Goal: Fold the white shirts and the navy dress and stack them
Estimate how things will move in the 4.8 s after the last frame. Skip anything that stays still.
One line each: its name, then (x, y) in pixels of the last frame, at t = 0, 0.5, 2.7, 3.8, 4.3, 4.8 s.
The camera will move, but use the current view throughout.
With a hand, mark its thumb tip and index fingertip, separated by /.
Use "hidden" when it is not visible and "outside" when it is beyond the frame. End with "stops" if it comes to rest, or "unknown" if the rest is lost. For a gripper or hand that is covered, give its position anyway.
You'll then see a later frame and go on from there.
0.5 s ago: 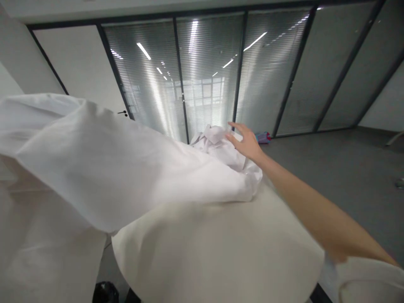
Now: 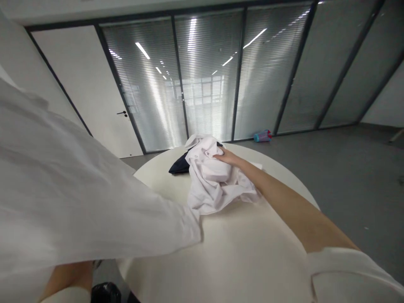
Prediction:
white shirt: hidden (195, 185) (180, 166) (183, 168) (184, 165) (175, 162)

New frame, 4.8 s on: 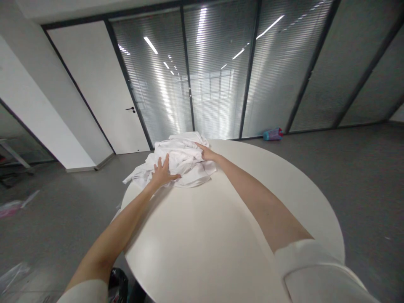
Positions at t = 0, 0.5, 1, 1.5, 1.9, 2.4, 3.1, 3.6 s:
left hand: (181, 177)/(167, 155) (185, 188)/(175, 193) (198, 207)/(195, 207) (205, 238)/(216, 208) (205, 235)/(216, 208) (205, 235)/(216, 208) (205, 236)/(217, 209) (186, 188)/(177, 198)
right hand: (195, 155)/(194, 143) (242, 184)/(252, 189) (236, 194)/(234, 193) (240, 242)/(219, 207) unknown

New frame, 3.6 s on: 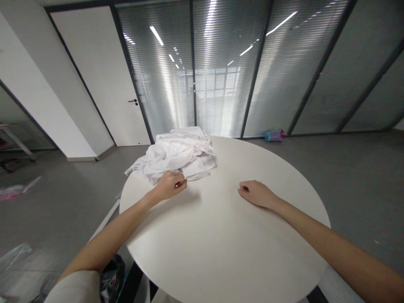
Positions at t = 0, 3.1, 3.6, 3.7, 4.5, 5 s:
white shirt: (178, 154) hidden hidden (255, 163) (239, 176) (236, 184)
left hand: (186, 180)/(177, 189) (196, 175)/(197, 163) unknown

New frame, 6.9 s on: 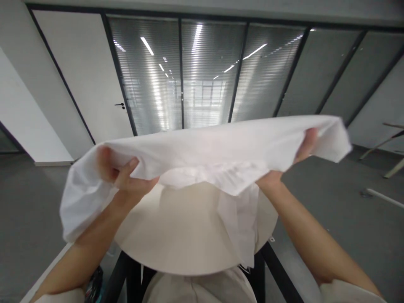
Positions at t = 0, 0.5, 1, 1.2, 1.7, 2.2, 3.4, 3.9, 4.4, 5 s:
white shirt: (205, 156) (204, 160) (200, 187) (201, 188) (203, 188) (203, 191) (199, 188) (201, 189) (200, 181) (196, 216)
left hand: (157, 160)/(132, 151) (167, 128)/(161, 105) unknown
right hand: (242, 158)/(279, 132) (243, 130)/(271, 99) (239, 167)/(251, 151) (250, 175)/(264, 156) (227, 153)/(233, 151) (244, 191)/(246, 188) (259, 171)/(257, 172) (248, 191)/(254, 195) (247, 195)/(246, 198) (238, 184)/(237, 186)

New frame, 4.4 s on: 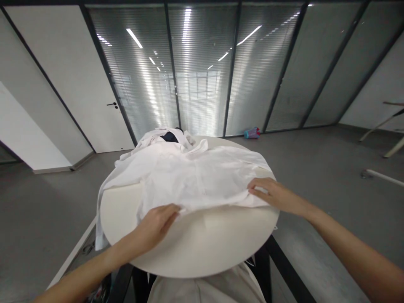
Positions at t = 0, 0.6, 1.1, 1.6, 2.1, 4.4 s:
white shirt: (199, 178) (195, 217) (210, 226) (222, 213) stops
white shirt: (149, 140) (149, 140) (149, 140) (149, 140) (149, 140) (163, 200)
left hand: (175, 214)/(179, 217) outside (182, 242)/(192, 215) (203, 184)/(205, 176) (202, 157)/(202, 151) (149, 162)/(152, 155)
right hand: (249, 190)/(249, 193) (239, 179)/(238, 180) (300, 227)/(300, 230) (243, 178)/(238, 176) (235, 176)/(233, 167) (184, 153)/(187, 156)

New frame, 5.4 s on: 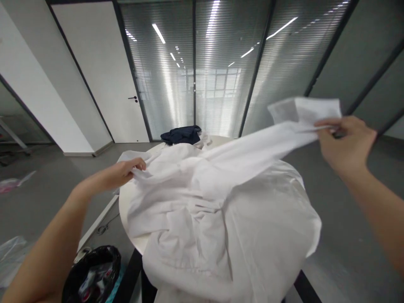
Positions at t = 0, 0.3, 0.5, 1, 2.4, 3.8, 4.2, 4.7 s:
white shirt: (189, 194) (194, 202) (193, 204) (187, 202) (206, 192) (206, 192) (210, 194) (206, 204)
left hand: (134, 177)/(143, 172) (142, 205)/(150, 194) (157, 191)/(160, 186) (145, 196)/(146, 189) (201, 167)/(201, 154) (207, 148)/(204, 143) (179, 243)/(183, 234) (147, 240)/(159, 230)

